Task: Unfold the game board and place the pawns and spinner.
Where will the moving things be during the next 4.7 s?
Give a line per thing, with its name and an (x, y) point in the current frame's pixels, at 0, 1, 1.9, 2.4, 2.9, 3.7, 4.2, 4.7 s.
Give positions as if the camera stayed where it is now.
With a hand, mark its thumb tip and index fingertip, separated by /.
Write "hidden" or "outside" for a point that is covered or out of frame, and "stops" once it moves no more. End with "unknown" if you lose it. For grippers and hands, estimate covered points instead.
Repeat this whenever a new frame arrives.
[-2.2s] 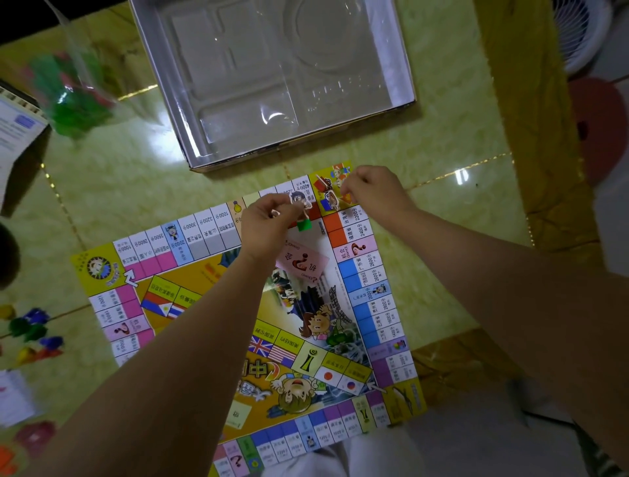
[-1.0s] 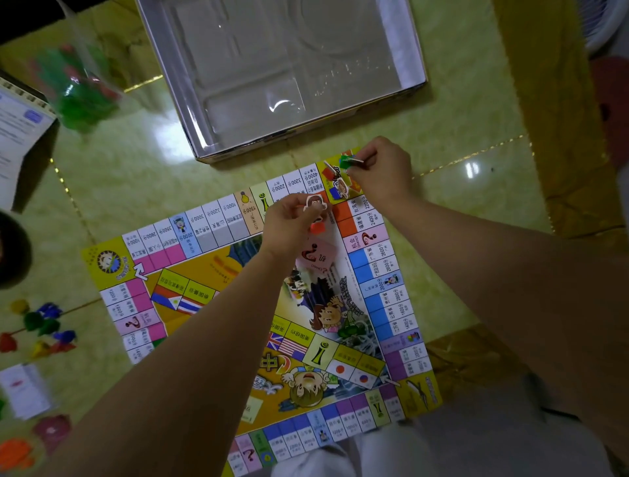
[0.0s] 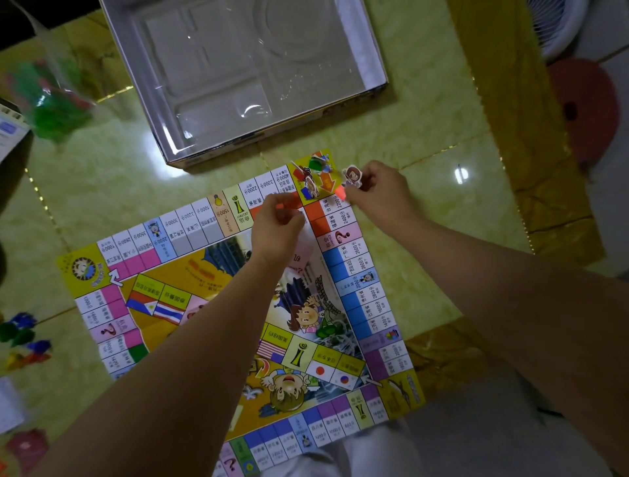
character pawn with orange base: (349, 181) (316, 172) stops
black roulette spinner: outside outside outside outside outside outside (3, 289) (113, 312)
small white die: hidden hidden outside outside outside outside outside (123, 296)
left hand: (298, 213)/(296, 198) (230, 304)/(211, 278) (175, 405)/(166, 370) (141, 438)/(143, 406) outside outside outside (77, 319)/(75, 316)
right hand: (343, 191)/(353, 187) (286, 295)/(273, 268) (228, 362)/(238, 313) (162, 412)/(158, 371) (75, 341)/(80, 326) outside (26, 278)/(10, 250) (120, 299)/(125, 288)

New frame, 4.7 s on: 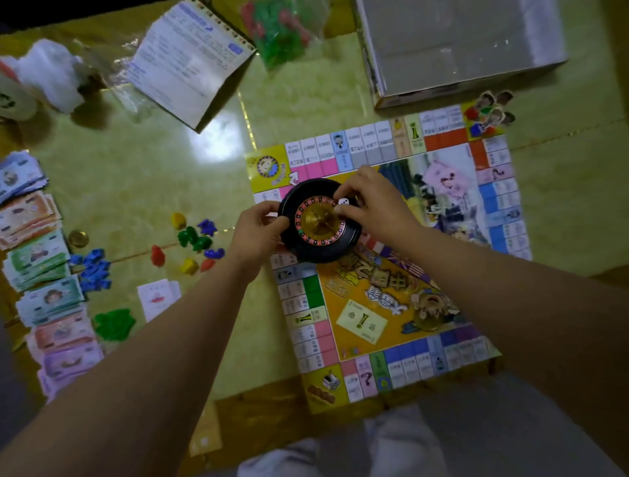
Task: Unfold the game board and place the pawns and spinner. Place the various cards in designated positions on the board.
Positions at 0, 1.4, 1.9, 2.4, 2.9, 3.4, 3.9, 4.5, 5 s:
black roulette spinner: (319, 220) (397, 246) (398, 246) (389, 240) stops
small white die: (343, 203) (451, 241) (438, 238) hidden hidden hidden hidden hidden hidden
red plastic token: (157, 256) (157, 256) (157, 256) (157, 256) (157, 256) (162, 249) (167, 243) (176, 251) (177, 253)
left hand: (283, 223)/(292, 217) (365, 251)/(357, 237) (367, 250)/(359, 242) (326, 254)/(323, 247) (244, 293)/(248, 280) (152, 246)/(146, 226) (164, 241)/(158, 224) (157, 219)/(156, 195) (136, 152)/(133, 133)
right hand: (333, 207)/(336, 199) (445, 244)/(440, 235) (437, 245)/(434, 227) (391, 216)/(377, 213) (267, 275)/(261, 257) (228, 246)/(216, 207) (221, 236)/(210, 199) (220, 204)/(213, 176) (178, 144)/(160, 102)

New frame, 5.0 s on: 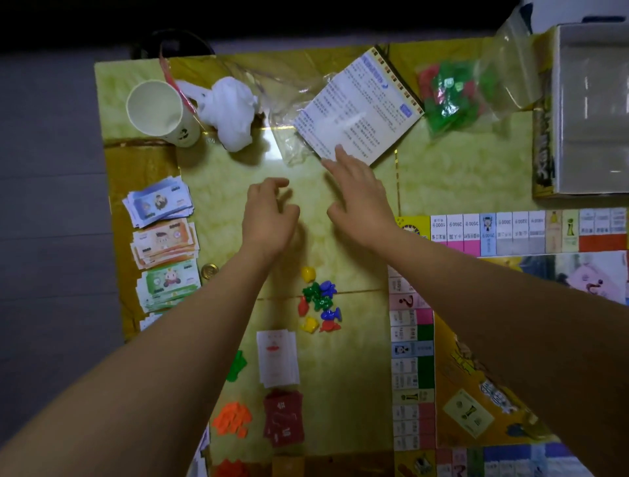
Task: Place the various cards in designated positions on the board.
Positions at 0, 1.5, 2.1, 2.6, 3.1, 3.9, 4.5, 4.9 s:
empty clear plastic bag: (285, 123) (302, 225) (286, 242) (261, 242) (256, 243) (267, 241) stops
red plastic token: (303, 307) (303, 307) (303, 307) (303, 307) (303, 307) (302, 305) (296, 296) (296, 296)
blue plastic token: (331, 315) (331, 315) (331, 315) (331, 315) (327, 315) (338, 288) stops
yellow plastic token: (310, 325) (310, 325) (310, 325) (310, 325) (310, 325) (303, 325) (310, 305) (310, 305)
left hand: (292, 204)/(287, 181) (288, 252)/(281, 250) (324, 272)/(312, 274) (274, 271)/(277, 270) (280, 267)/(278, 258) (298, 312)/(291, 331) (280, 323)/(285, 329) (253, 369)/(260, 366)
right hand: (334, 204)/(324, 158) (332, 251)/(343, 251) (314, 291)/(324, 282) (326, 269)/(326, 260) (332, 309)/(334, 273) (334, 328)/(338, 319) (332, 321)/(330, 323) (304, 372)/(302, 373)

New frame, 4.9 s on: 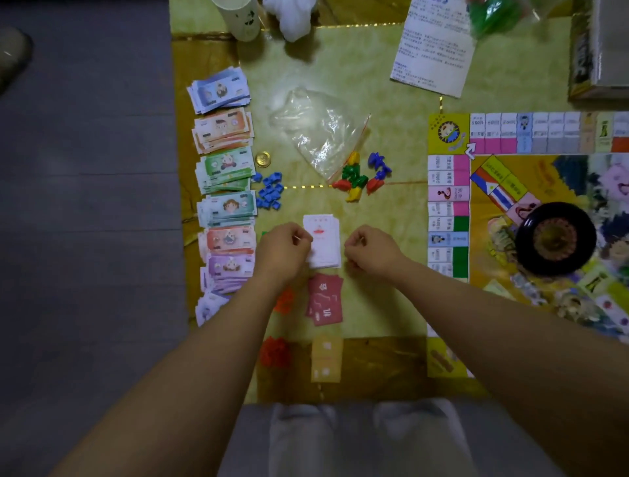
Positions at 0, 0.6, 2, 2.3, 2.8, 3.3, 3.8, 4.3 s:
stack of pink chance cards: (325, 299) (321, 298) (377, 291) (375, 290) (382, 287) (431, 318) (492, 352) (557, 371)
left hand: (304, 238)/(309, 240) (297, 285)/(302, 277) (360, 286)/(364, 277) (354, 293)/(356, 278) (364, 281)/(365, 282) (425, 349)/(421, 282) (481, 364)/(470, 340) (530, 384)/(523, 339)
right hand: (347, 250)/(347, 248) (325, 308)/(336, 274) (381, 292)/(381, 290) (387, 296)/(387, 289) (389, 294)/(391, 287) (426, 320)/(434, 325) (484, 342)/(482, 321) (549, 360)/(545, 348)

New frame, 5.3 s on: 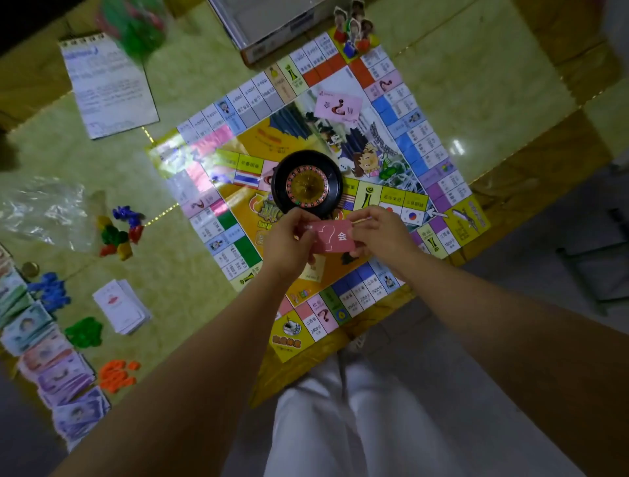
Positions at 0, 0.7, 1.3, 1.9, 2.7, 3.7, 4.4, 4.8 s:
stack of pink chance cards: (328, 236) (348, 111) (340, 108) (330, 107) (336, 108) stops
stack of white cards: (122, 306) (122, 306) (122, 306) (122, 306) (122, 306) (126, 305) (134, 306) (139, 306)
left hand: (309, 231)/(316, 224) (312, 118)/(315, 112) (327, 120)/(330, 103) (303, 140)/(305, 126) (189, 307)/(186, 288) (111, 324)/(109, 308) (117, 320)/(117, 304) (122, 318)/(122, 300)
right hand: (350, 233)/(350, 223) (372, 112)/(378, 101) (358, 100)/(356, 88) (342, 116)/(338, 103) (204, 299)/(197, 281) (134, 312)/(106, 278) (134, 313)/(129, 281) (139, 314)/(135, 281)

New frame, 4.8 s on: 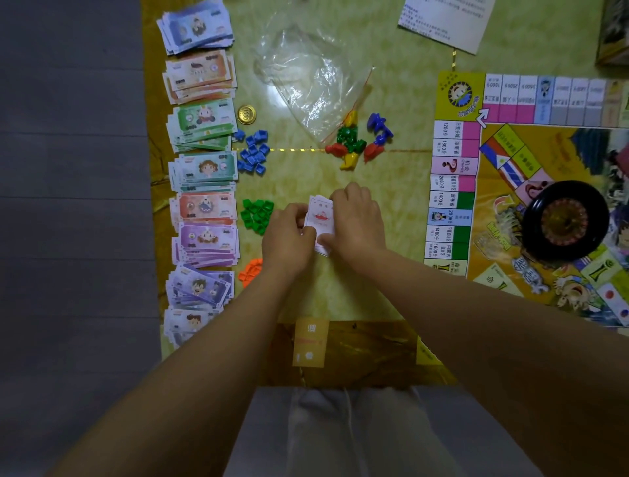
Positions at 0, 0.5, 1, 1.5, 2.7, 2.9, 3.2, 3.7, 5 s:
stack of white cards: (319, 223) (321, 227) (324, 219) (346, 208) (362, 215) (372, 225) (405, 254) (483, 274) (623, 283)
left hand: (307, 227)/(309, 206) (313, 230)/(316, 221) (314, 225)/(314, 215) (327, 218)/(323, 181) (351, 201)/(352, 214) (371, 201)/(364, 219) (415, 230)/(411, 255) (496, 252)/(488, 278) (621, 293)/(587, 277)
right hand: (319, 231)/(334, 197) (324, 240)/(328, 208) (334, 217)/(333, 224) (360, 207)/(354, 199) (376, 221)/(372, 214) (386, 228)/(382, 221) (419, 254)/(413, 245) (511, 249)/(489, 247) outside

